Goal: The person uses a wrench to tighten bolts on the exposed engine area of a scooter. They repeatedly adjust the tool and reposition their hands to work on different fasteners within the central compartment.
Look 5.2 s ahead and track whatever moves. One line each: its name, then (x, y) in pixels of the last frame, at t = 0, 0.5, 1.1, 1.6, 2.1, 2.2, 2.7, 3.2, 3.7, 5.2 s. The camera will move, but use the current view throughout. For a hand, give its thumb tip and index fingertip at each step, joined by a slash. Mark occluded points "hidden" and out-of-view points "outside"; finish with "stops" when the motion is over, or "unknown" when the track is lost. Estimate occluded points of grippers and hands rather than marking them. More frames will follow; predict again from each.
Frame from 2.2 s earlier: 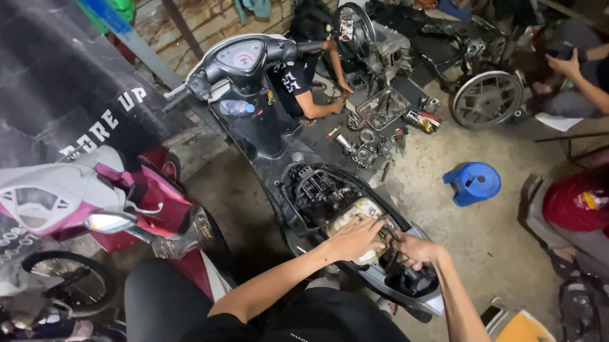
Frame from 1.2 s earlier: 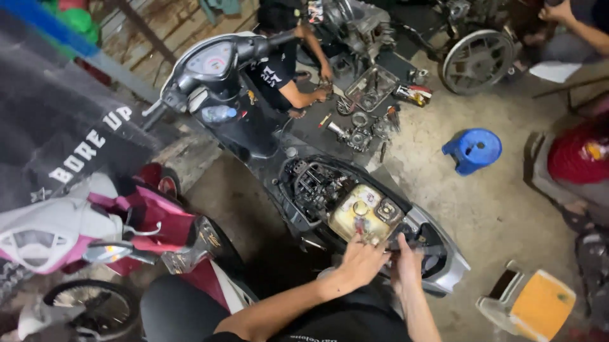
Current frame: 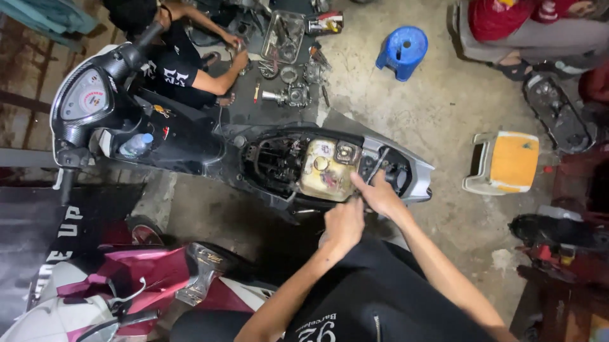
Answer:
metal T-handle socket wrench: (371, 175) (338, 195) (335, 182) (334, 191) (325, 203) (321, 203) (309, 193) (298, 196) (295, 197) (306, 200)
left hand: (361, 200)/(356, 213) (344, 198)/(332, 173) (338, 189)/(344, 204) (344, 190)/(347, 201) (335, 190)/(341, 201) (331, 192)/(337, 202) (318, 198)/(322, 209) (306, 202)/(309, 214) (305, 208)/(307, 221) (316, 210)/(318, 223)
right hand: (355, 173)/(379, 173) (353, 194)/(349, 188) (380, 184)/(374, 180) (371, 196)/(362, 190) (369, 193)/(366, 196) (366, 194)/(365, 196) (363, 201)/(370, 200) (365, 193)/(372, 194) (369, 189)/(371, 187) (365, 187)/(365, 189)

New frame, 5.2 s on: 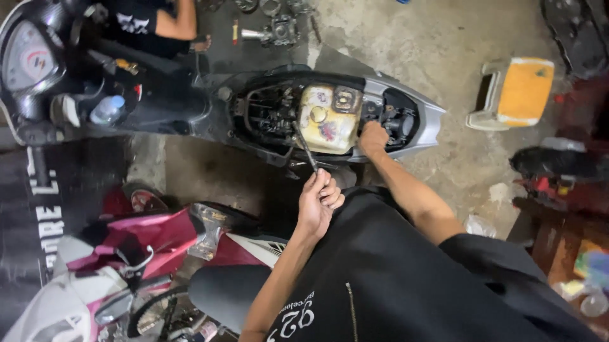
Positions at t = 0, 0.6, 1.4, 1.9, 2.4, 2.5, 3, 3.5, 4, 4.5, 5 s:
metal T-handle socket wrench: (310, 158) (307, 158) (310, 156) (310, 153) (318, 145) (319, 145) (323, 138) (320, 144) (318, 146) stops
left hand: (321, 168)/(325, 182) (322, 169)/(325, 185) (323, 169)/(326, 184) (324, 167)/(327, 181) (329, 160)/(328, 177) (330, 159)/(328, 176) (332, 157)/(330, 173) (330, 161)/(328, 177) stops

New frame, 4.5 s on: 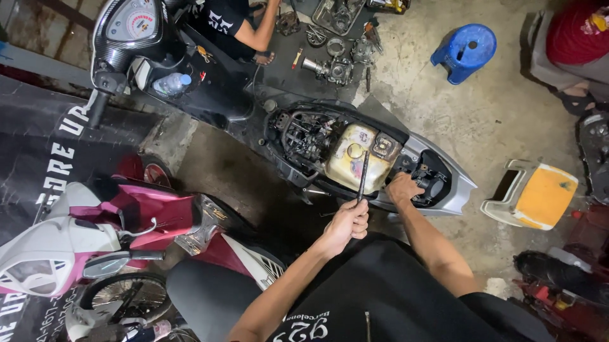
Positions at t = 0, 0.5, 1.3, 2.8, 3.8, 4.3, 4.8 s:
metal T-handle socket wrench: (363, 182) (363, 184) (369, 184) (368, 185) (360, 194) (360, 195) (368, 201)
left hand: (368, 200)/(360, 212) (368, 201)/(359, 214) (373, 202)/(365, 215) (373, 205)/(365, 217) (365, 210)/(356, 223) (362, 213)/(353, 228) (368, 219)/(363, 231)
right hand: (399, 182)/(397, 188) (400, 184)/(398, 186) (401, 184)/(396, 188) (397, 180)/(398, 180) (400, 170)/(400, 173) (393, 163)/(386, 162) (387, 165)/(387, 160)

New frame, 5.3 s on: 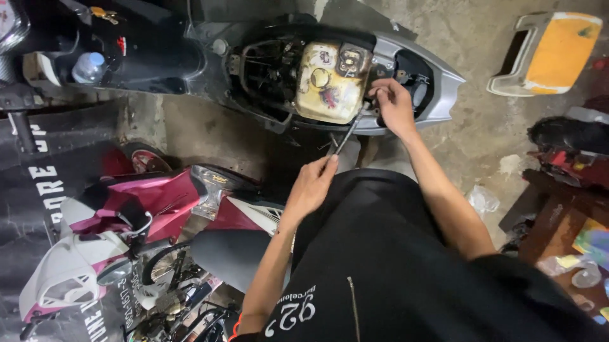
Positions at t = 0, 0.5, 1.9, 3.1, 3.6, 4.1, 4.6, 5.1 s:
metal T-handle socket wrench: (344, 139) (392, 92) (367, 68) (361, 58) (374, 48) (374, 52) (372, 58) (387, 58)
left hand: (335, 157)/(338, 172) (382, 89)/(355, 110) (323, 25)/(332, 54) (330, 11)/(333, 36) outside/(366, 6) outside/(366, 10) (323, 55)/(340, 57) (374, 81)/(364, 79)
right hand: (380, 91)/(373, 85) (390, 114)/(399, 83) (364, 76)/(381, 86) (360, 62)/(379, 82) (369, 49)/(374, 75) (364, 70)/(366, 73) (404, 66)/(407, 58) (396, 51)/outside

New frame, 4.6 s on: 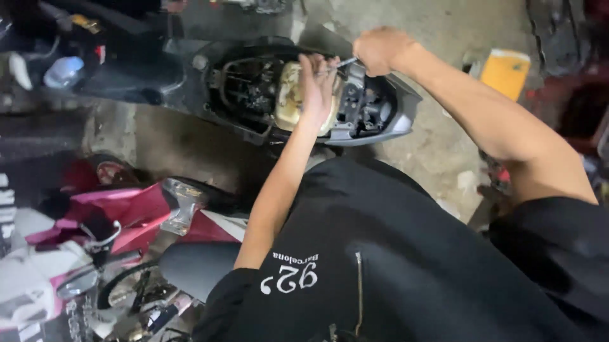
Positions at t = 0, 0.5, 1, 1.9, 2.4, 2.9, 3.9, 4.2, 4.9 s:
metal T-handle socket wrench: (344, 64) (357, 62) (343, 68) (327, 69) (343, 72) (343, 78) (341, 51) (332, 68) (372, 65)
left hand: (301, 58)/(316, 61) (346, 82)/(337, 82) (344, 109)/(343, 122) (297, 34)/(302, 36) (338, 74)/(318, 73) (343, 90)/(329, 91) (320, 50)/(315, 21) (332, 72)/(325, 55) (341, 12)/(352, 24)
right hand: (372, 72)/(374, 65) (364, 54)/(373, 12) (342, 74)/(348, 71) (332, 75)/(337, 69) (358, 85)/(367, 78) (362, 71)/(364, 67) (340, 71)/(343, 61) (329, 75)/(329, 60) (361, 72)/(374, 84)

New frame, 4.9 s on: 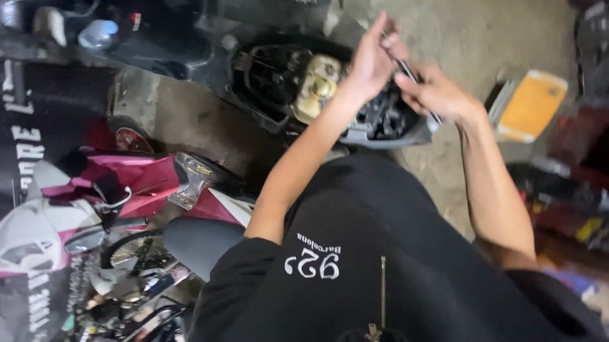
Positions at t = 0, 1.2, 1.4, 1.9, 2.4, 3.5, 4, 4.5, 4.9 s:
metal T-handle socket wrench: (407, 72) (397, 73) (396, 73) (399, 75) (398, 76) (396, 75) (379, 65) (377, 75) (388, 74)
left hand: (384, 13)/(393, 27) (369, 20)/(377, 34) (368, 19)/(375, 34) (368, 24)/(378, 39) (367, 23)/(378, 35) (366, 21)/(377, 35) (355, 8)/(362, 26) (353, 20)/(363, 36) (353, 23)/(363, 39)
right hand: (396, 78)/(406, 91) (408, 78)/(406, 99) (408, 77)/(407, 99) (408, 82)/(406, 105) (408, 79)/(405, 102) (406, 80)/(402, 101) (388, 72)/(388, 92) (373, 87)/(390, 101) (395, 104)/(400, 103)

